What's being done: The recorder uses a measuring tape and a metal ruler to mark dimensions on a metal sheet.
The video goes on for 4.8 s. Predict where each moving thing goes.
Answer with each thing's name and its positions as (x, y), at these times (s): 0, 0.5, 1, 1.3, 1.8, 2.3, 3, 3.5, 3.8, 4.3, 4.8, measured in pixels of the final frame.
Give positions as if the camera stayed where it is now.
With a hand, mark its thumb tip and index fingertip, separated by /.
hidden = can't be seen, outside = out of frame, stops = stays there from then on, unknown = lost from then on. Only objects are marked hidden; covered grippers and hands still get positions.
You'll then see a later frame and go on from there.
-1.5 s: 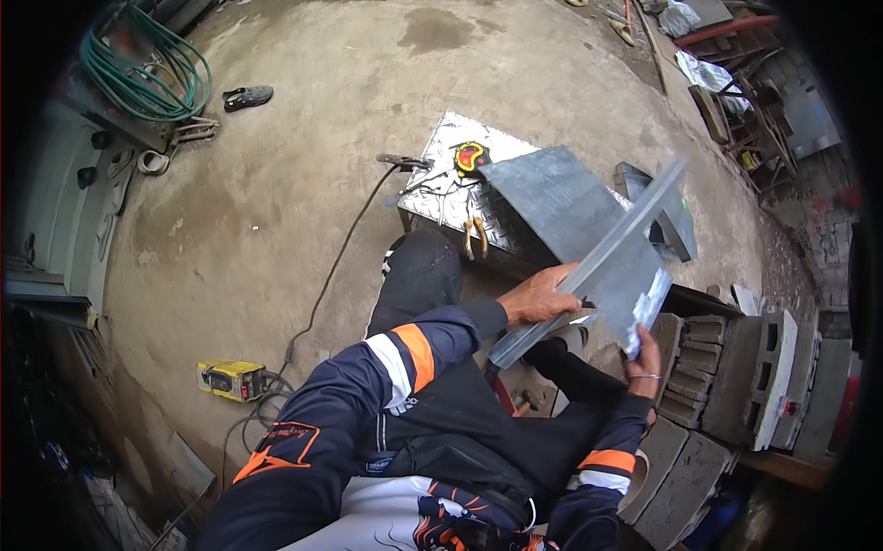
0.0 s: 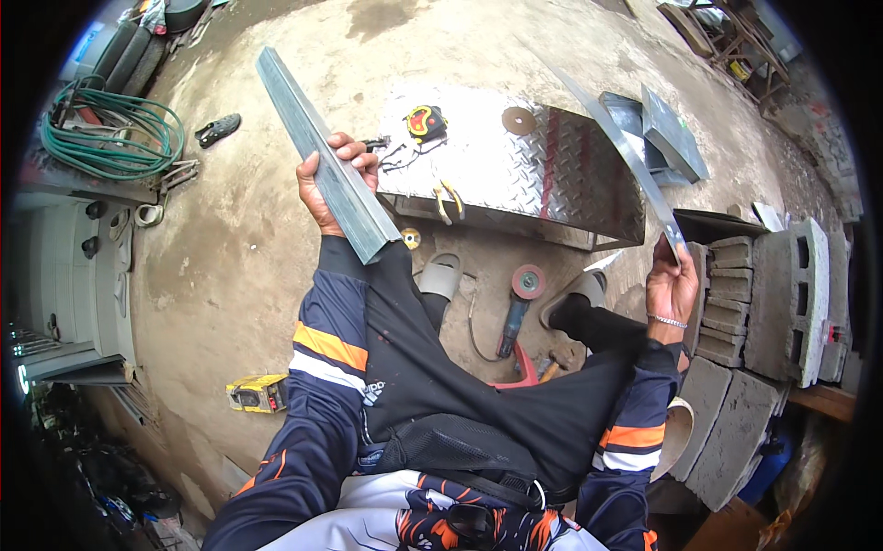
long grey metal straightedge bar: (328, 158) (322, 154) (461, 157) (497, 185) (488, 183) (487, 185) (502, 186) stops
flat shiny metal sheet: (621, 149) (586, 180) (559, 172) (568, 174) (566, 184) stops
left hand: (311, 157)/(333, 142) (318, 160)/(336, 150) (469, 188)/(469, 179) (502, 205)/(503, 199) (490, 210)/(478, 195) (504, 240)/(472, 203) (521, 241)/(488, 207) (521, 240)/(489, 207) (523, 238)/(489, 206) (530, 248)/(492, 212) (507, 229)/(486, 219)
right hand: (680, 248)/(676, 231) (604, 267)/(606, 253) (535, 271)/(527, 272) (524, 271)/(516, 275) (520, 272)/(512, 277) (515, 265)/(505, 274) (512, 273)/(500, 281) (512, 272)/(502, 283) stops

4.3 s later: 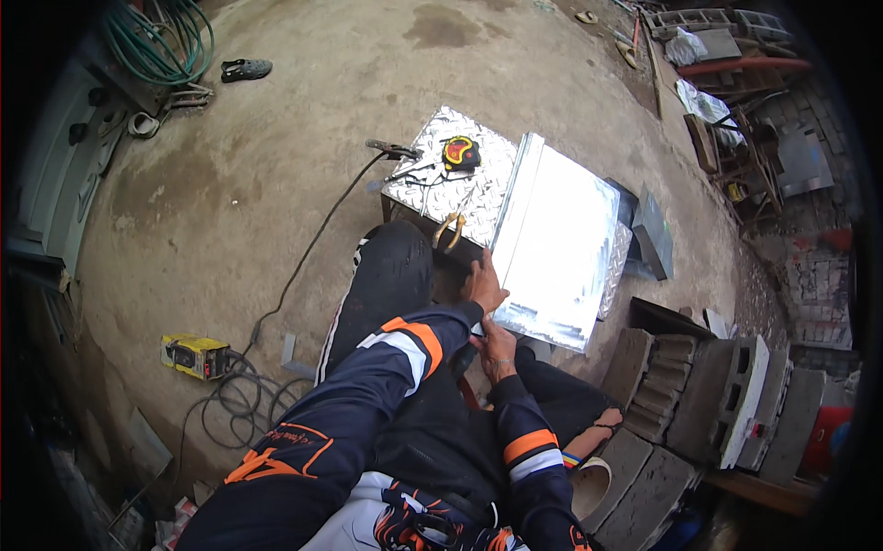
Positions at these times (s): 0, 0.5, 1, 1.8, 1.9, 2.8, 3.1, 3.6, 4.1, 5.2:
long grey metal straightedge bar: (508, 231) (502, 228) (504, 229) (505, 227) (506, 226) (512, 229) (501, 222) (512, 169) (510, 224) (510, 221)
flat shiny metal sheet: (557, 245) (554, 245) (555, 244) (554, 241) (556, 242) (561, 213) stops
small thin metal scriber: hidden hidden hidden hidden hidden hidden hidden (434, 126) (539, 241) hidden
left hand: (507, 294)/(484, 251) (492, 270)/(474, 255) (493, 286)/(480, 271) (499, 294)/(475, 262) (499, 294)/(475, 263) (509, 293)/(489, 274) (493, 295)/(488, 289) (509, 279)/(508, 279) (504, 274)/(485, 247) (496, 278)/(485, 241)
right hand: (488, 316)/(480, 321) (487, 313)/(476, 318) (484, 317)/(476, 323) (467, 322)/(490, 328) (471, 322)/(496, 324) (517, 300)/(532, 304) (470, 141)/(481, 144) (433, 125)/(443, 125) (546, 239)/(539, 236) (493, 239)/(524, 223)

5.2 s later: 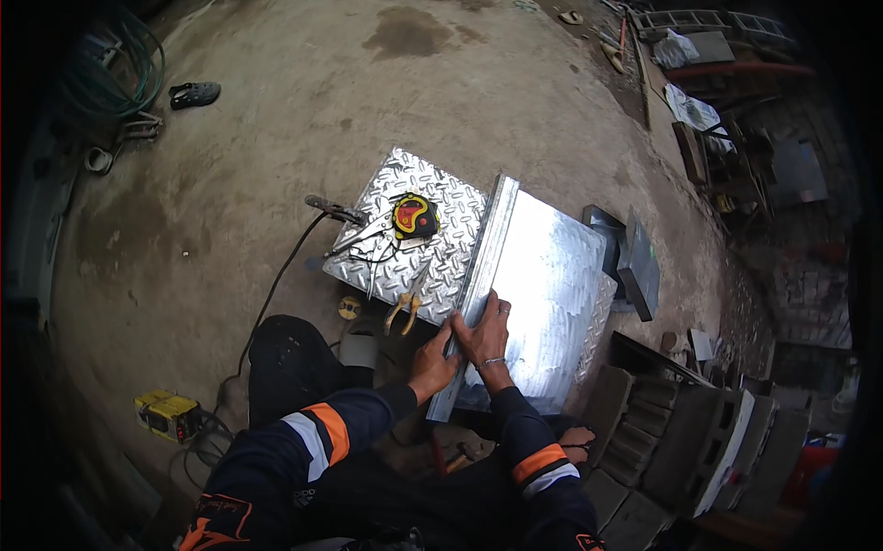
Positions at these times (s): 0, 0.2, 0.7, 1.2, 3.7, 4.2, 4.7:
left hand: (461, 357)/(449, 316) (460, 357)/(449, 316) (461, 357)/(449, 315) (462, 357)/(448, 315) (440, 386)/(435, 355) (449, 368)/(434, 344) (450, 368)/(440, 340)

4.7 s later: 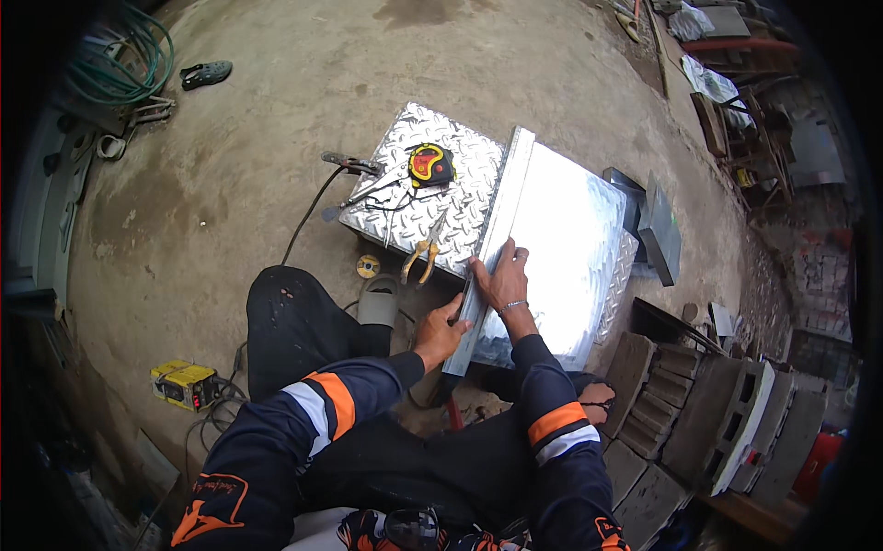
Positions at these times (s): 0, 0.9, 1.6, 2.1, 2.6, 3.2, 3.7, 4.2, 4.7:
left hand: (470, 324)/(460, 295) (440, 295)/(447, 276) (525, 182)/(495, 157) (532, 174)/(506, 152) (533, 176)/(507, 152) (530, 179)/(502, 151) (527, 191)/(503, 175) stops

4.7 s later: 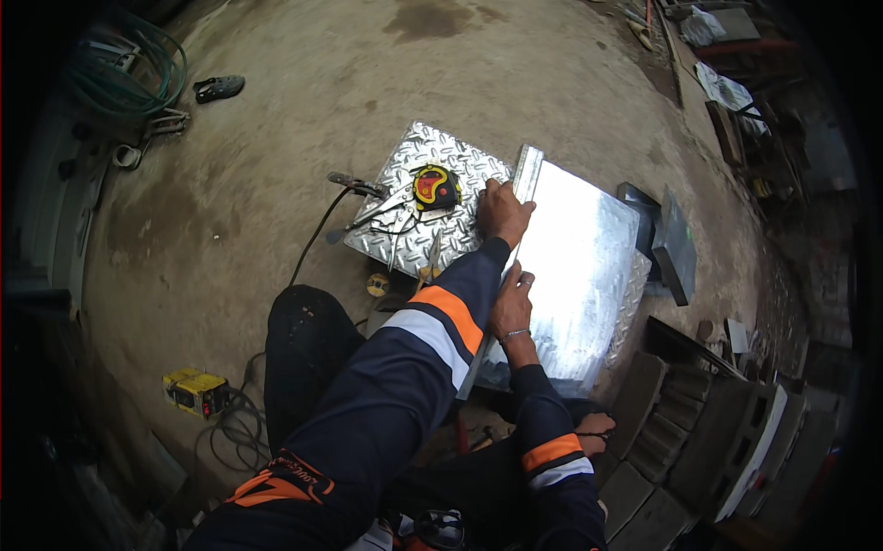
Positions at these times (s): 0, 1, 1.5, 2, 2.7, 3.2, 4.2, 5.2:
small thin metal scriber: hidden hidden hidden hidden hidden hidden (560, 255) (537, 162)
left hand: (531, 206)/(512, 192) (462, 366)/(446, 342) (461, 380)/(452, 360) (459, 383)/(450, 372) (448, 376)/(437, 359) (497, 250)/(508, 207) (484, 279)/(505, 208) (483, 282)/(505, 208)
right hand: (485, 294)/(520, 263) (480, 279)/(521, 259) (482, 279)/(519, 261) (479, 278)/(518, 261) (476, 279)/(514, 263) (469, 280)/(509, 261) (568, 251)/(566, 236) (545, 162)/(544, 161)

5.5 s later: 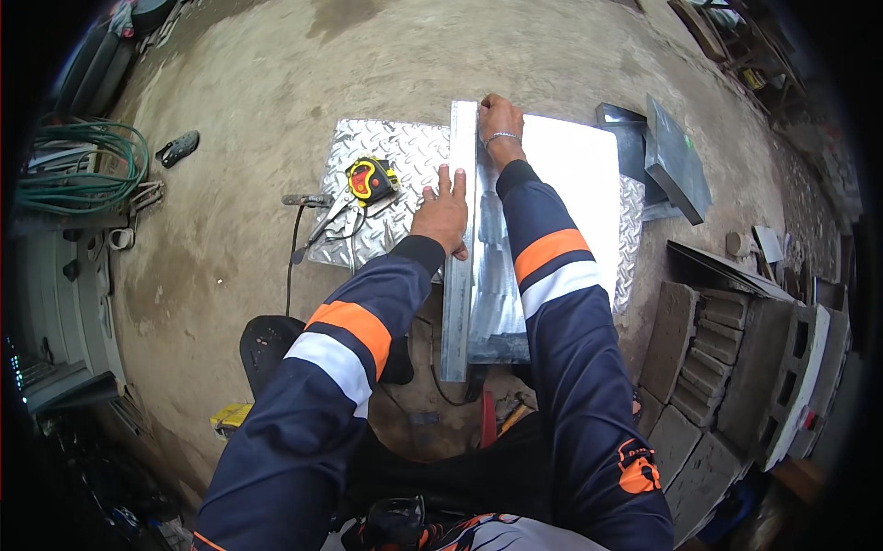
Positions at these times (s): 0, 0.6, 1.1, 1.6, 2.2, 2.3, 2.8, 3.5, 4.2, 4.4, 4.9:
small thin metal scriber: (480, 106) (480, 118) (478, 200) (474, 334) (492, 274) (495, 263) (509, 209) (482, 110) (527, 219) (540, 261) (568, 372)
left hand: (460, 256)/(458, 173) (461, 255)/(458, 172) (459, 249)/(457, 170) (463, 240)/(448, 168) (459, 249)/(455, 170) (460, 250)/(457, 169) (457, 253)/(453, 171) (460, 255)/(458, 173) (462, 249)/(459, 167) (461, 247)/(457, 166) (478, 226)/(449, 161)
right hand: (486, 106)/(485, 105) (487, 121)/(482, 118) (484, 201)/(484, 204) (473, 338)/(476, 336) (503, 421)/(505, 418) (514, 406)/(517, 403) (511, 214)/(515, 209) (488, 110)/(486, 107) (479, 385)/(481, 387) (482, 424)/(485, 424) (572, 379)/(574, 374)

